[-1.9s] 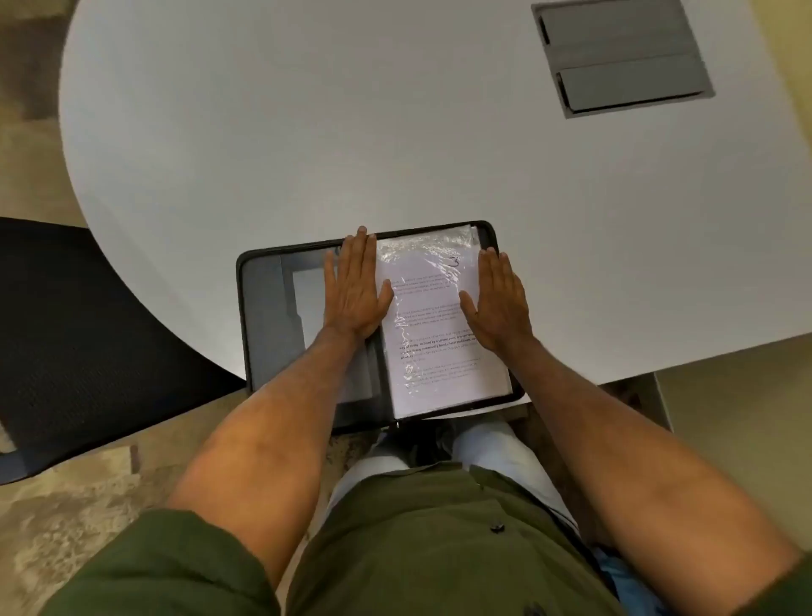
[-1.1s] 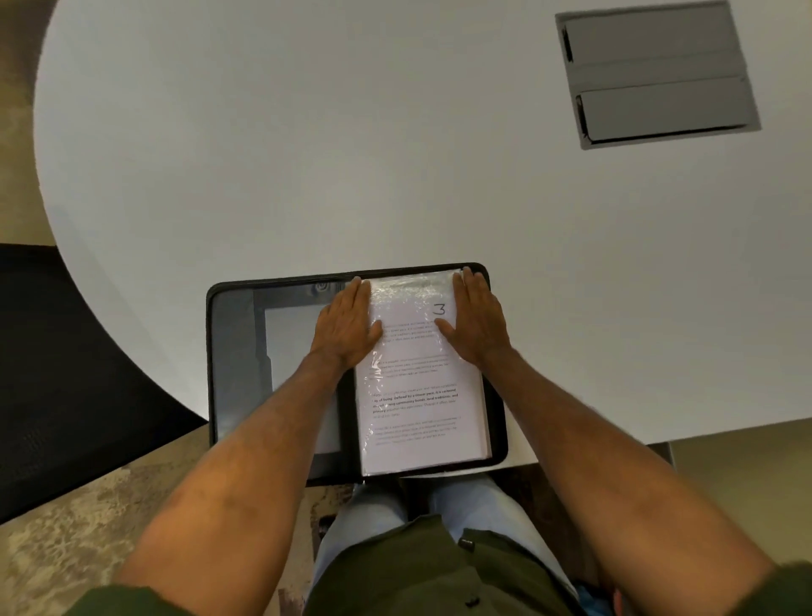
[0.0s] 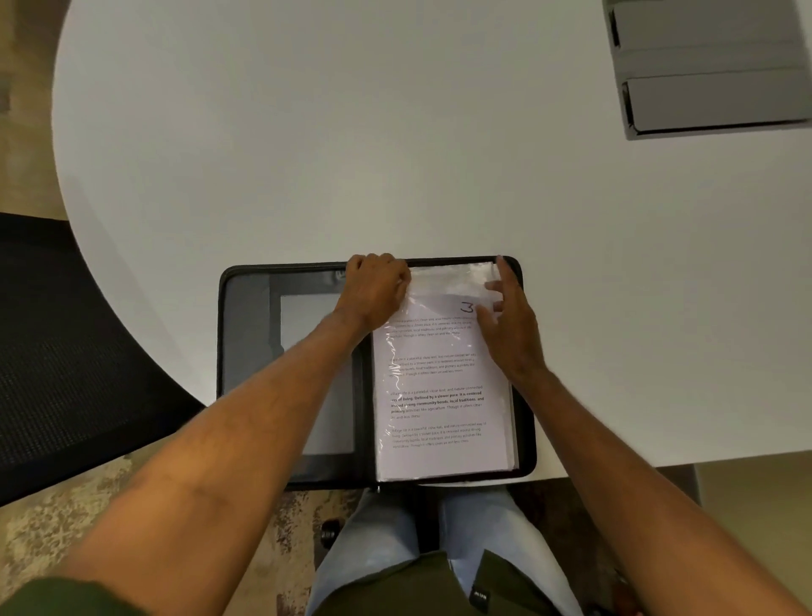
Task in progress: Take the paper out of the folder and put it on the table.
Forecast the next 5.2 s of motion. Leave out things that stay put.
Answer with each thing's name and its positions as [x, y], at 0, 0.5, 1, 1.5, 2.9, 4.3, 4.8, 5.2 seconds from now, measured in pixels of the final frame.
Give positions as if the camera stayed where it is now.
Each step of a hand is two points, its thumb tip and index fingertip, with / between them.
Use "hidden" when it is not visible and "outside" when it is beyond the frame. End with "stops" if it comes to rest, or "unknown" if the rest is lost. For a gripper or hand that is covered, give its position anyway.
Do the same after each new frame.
printed sheet marked 3: [440, 385] [440, 385] [440, 382] [434, 301] [419, 196] [412, 178] stops
clear plastic sleeve: [440, 372] [440, 369] [441, 375] [441, 372] [442, 380] [421, 372] [308, 384] [298, 378]
left hand: [399, 279]/[403, 279] [396, 263]/[408, 270] [420, 296]/[422, 292] [418, 224]/[416, 223] [356, 186]/[359, 189] [374, 339]/[376, 332] [257, 331]/[307, 338] [245, 367]/[257, 374]
right hand: [480, 305]/[502, 264] [496, 313]/[492, 305] [492, 315]/[482, 307] [485, 325]/[486, 313] [482, 329]/[482, 322] [435, 342]/[424, 345] [314, 348]/[313, 329] [320, 376]/[314, 350]

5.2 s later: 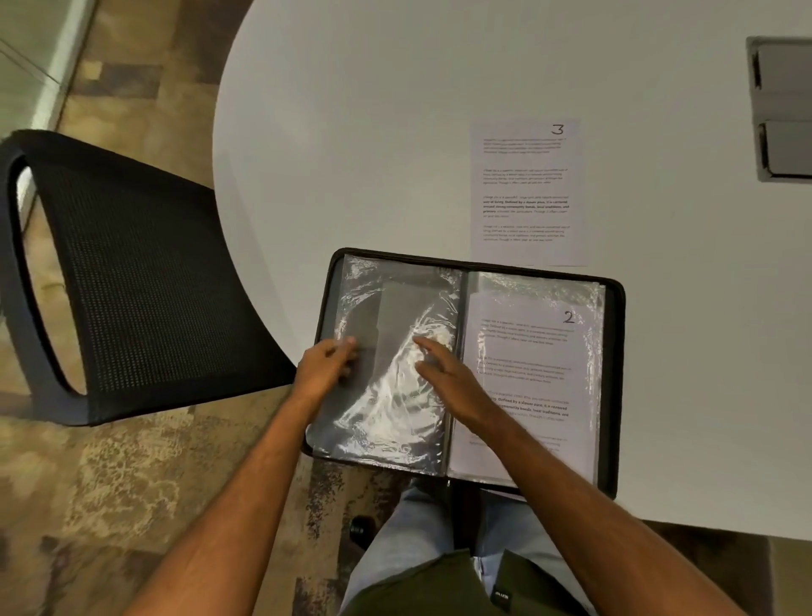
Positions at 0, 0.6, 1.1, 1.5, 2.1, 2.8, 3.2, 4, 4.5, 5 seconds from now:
printed sheet marked 2: [527, 387] [527, 387] [527, 387] [527, 387] [527, 387] [527, 392] [531, 381] [538, 296] [524, 302] [535, 209]
left hand: [348, 340]/[355, 349] [387, 365]/[367, 334] [472, 330]/[469, 301] [513, 301]/[514, 272] [510, 272]/[526, 280] [531, 305]/[539, 300] [530, 286]/[538, 290] [526, 217]/[521, 207] [473, 249]/[475, 253] [477, 168]/[483, 170]
right hand: [421, 360]/[415, 335] [553, 346]/[567, 311] [560, 326]/[592, 293] [570, 322]/[576, 299] [606, 319]/[599, 306] [599, 315]/[592, 304] [600, 309]/[596, 300] [581, 336]/[583, 326] [582, 334]/[580, 330] [581, 337]/[577, 334]

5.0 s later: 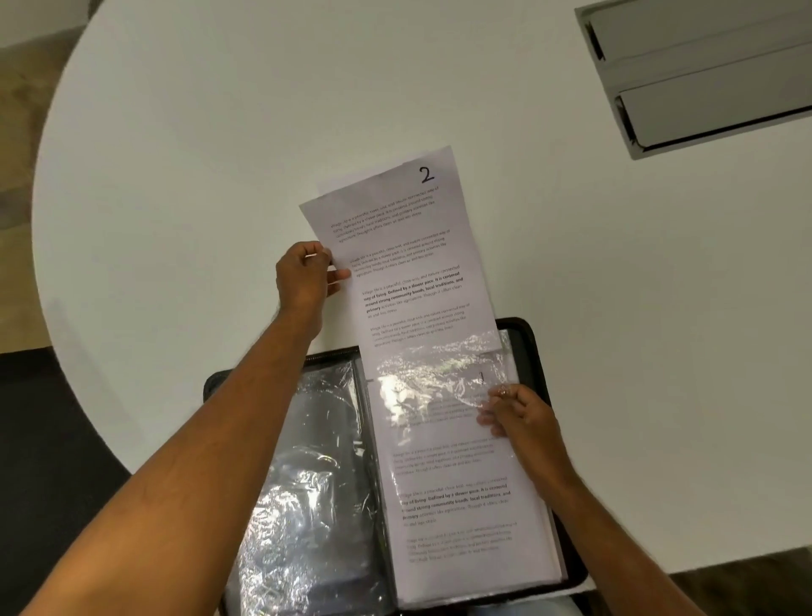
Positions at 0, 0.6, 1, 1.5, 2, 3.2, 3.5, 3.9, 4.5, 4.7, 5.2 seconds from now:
printed sheet marked 2: [406, 267] [402, 244] [398, 239] stops
printed sheet marked 1: [462, 483] [462, 483] [462, 483] [462, 483] [462, 483] [462, 483] [462, 483] [462, 483] [456, 480] [456, 482] [453, 462]
clear plastic sleeve: [458, 467] [460, 460] [459, 463] [411, 487] [318, 496] [305, 487] stops
left hand: [320, 250]/[326, 249] [330, 240]/[327, 225] [359, 364]/[363, 355] [357, 451]/[368, 447] [235, 496]/[290, 480] [300, 488]/[279, 452] [383, 423]/[372, 385] [403, 362]/[413, 361] [425, 368]/[432, 367] [426, 371]/[434, 373] [429, 354]/[431, 355]
right hand: [494, 401]/[489, 396] [493, 400]/[489, 396] [484, 403]/[477, 400] [405, 444]/[391, 443] [284, 475]/[279, 467] [458, 391]/[490, 343] [467, 393]/[471, 361] [476, 392]/[485, 351] [505, 392]/[493, 368] [502, 388]/[490, 366] [495, 387]/[495, 367]

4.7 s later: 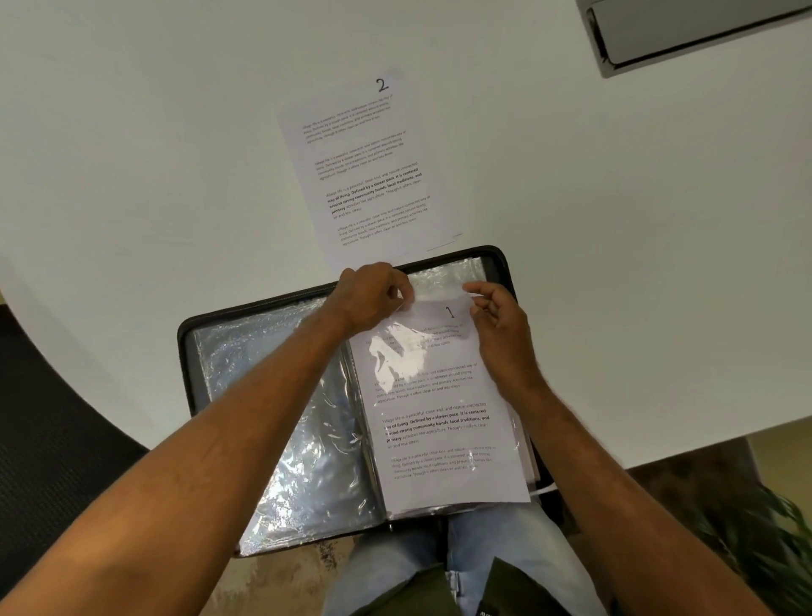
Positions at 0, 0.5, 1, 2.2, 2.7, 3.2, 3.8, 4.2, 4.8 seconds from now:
printed sheet marked 1: [436, 404] [433, 386] [414, 308] [378, 196] [375, 176] [373, 167] stops
clear plastic sleeve: [436, 396] [436, 392] [436, 395] [438, 385] [438, 382] [409, 393] [284, 434] [277, 429] [283, 426]
left hand: [403, 301]/[411, 303] [405, 284]/[407, 285] [375, 217]/[369, 217] [306, 163]/[308, 162] [305, 161]/[289, 136] [324, 314]/[331, 303] [257, 386]/[278, 381] [208, 408]/[238, 406] [275, 422]/[235, 399]
right hand: [477, 311]/[465, 289] [470, 309]/[469, 289] [473, 326]/[472, 315] [469, 326]/[466, 320] [471, 324]/[467, 320] [413, 338]/[409, 344] [268, 401]/[264, 396] [248, 435]/[251, 411] [411, 340]/[411, 310]

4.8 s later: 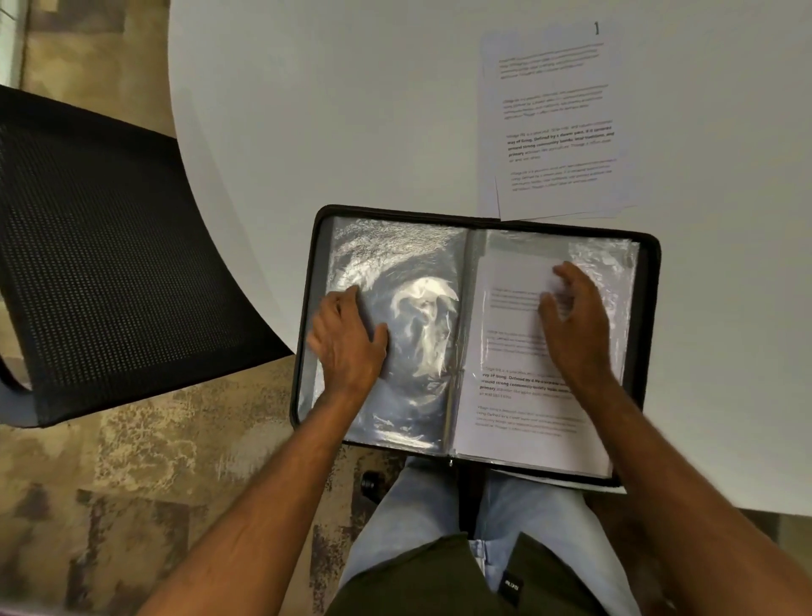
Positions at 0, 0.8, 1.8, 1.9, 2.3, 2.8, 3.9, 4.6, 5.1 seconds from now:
printed sheet marked 4: [535, 362] [535, 362] [535, 362] [535, 362] [536, 368] [542, 349] [543, 275] [542, 253] [563, 130]
left hand: [382, 327]/[353, 292] [532, 258]/[533, 228] [520, 236]/[537, 252] [527, 239]/[541, 249] [546, 264]/[554, 260] [547, 236]/[551, 241] [514, 178]/[510, 169] [495, 170]/[491, 172] [513, 52]/[511, 56]
right hand: [546, 297]/[556, 268] [596, 298]/[605, 270] [629, 291]/[628, 273] [628, 292]/[627, 274] [620, 290]/[616, 277] [622, 293]/[624, 276] [615, 312]/[619, 299] stops

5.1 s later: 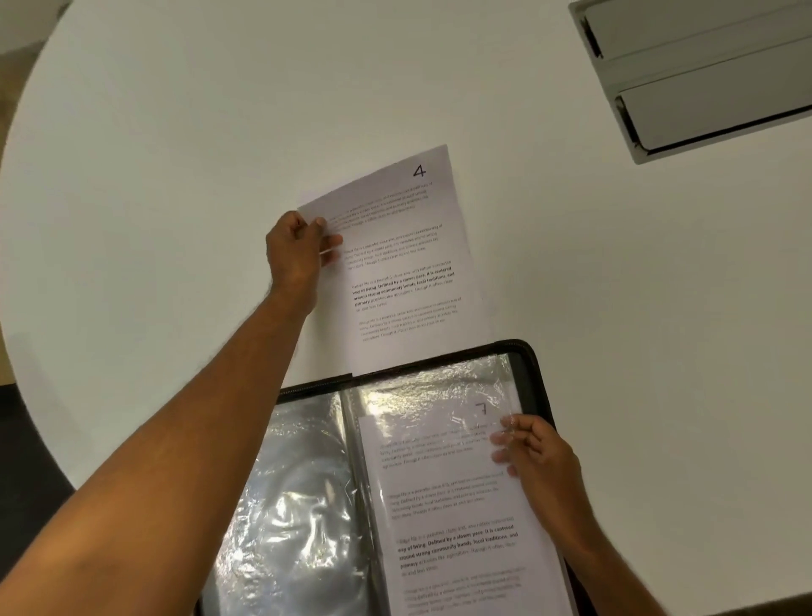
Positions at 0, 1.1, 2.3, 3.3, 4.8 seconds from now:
printed sheet marked 4: [396, 269] [397, 248] stops
clear plastic sleeve: [457, 493] [436, 520] [288, 543] [289, 536] [289, 536]
left hand: [317, 222]/[315, 227] [353, 454]/[357, 440] [228, 540]/[231, 537] [391, 450]/[372, 407] [405, 375]/[409, 382]
right hand: [508, 439]/[502, 427] [464, 473]/[449, 474] [366, 532]/[355, 495] [481, 431]/[485, 394] [517, 423]/[509, 411]

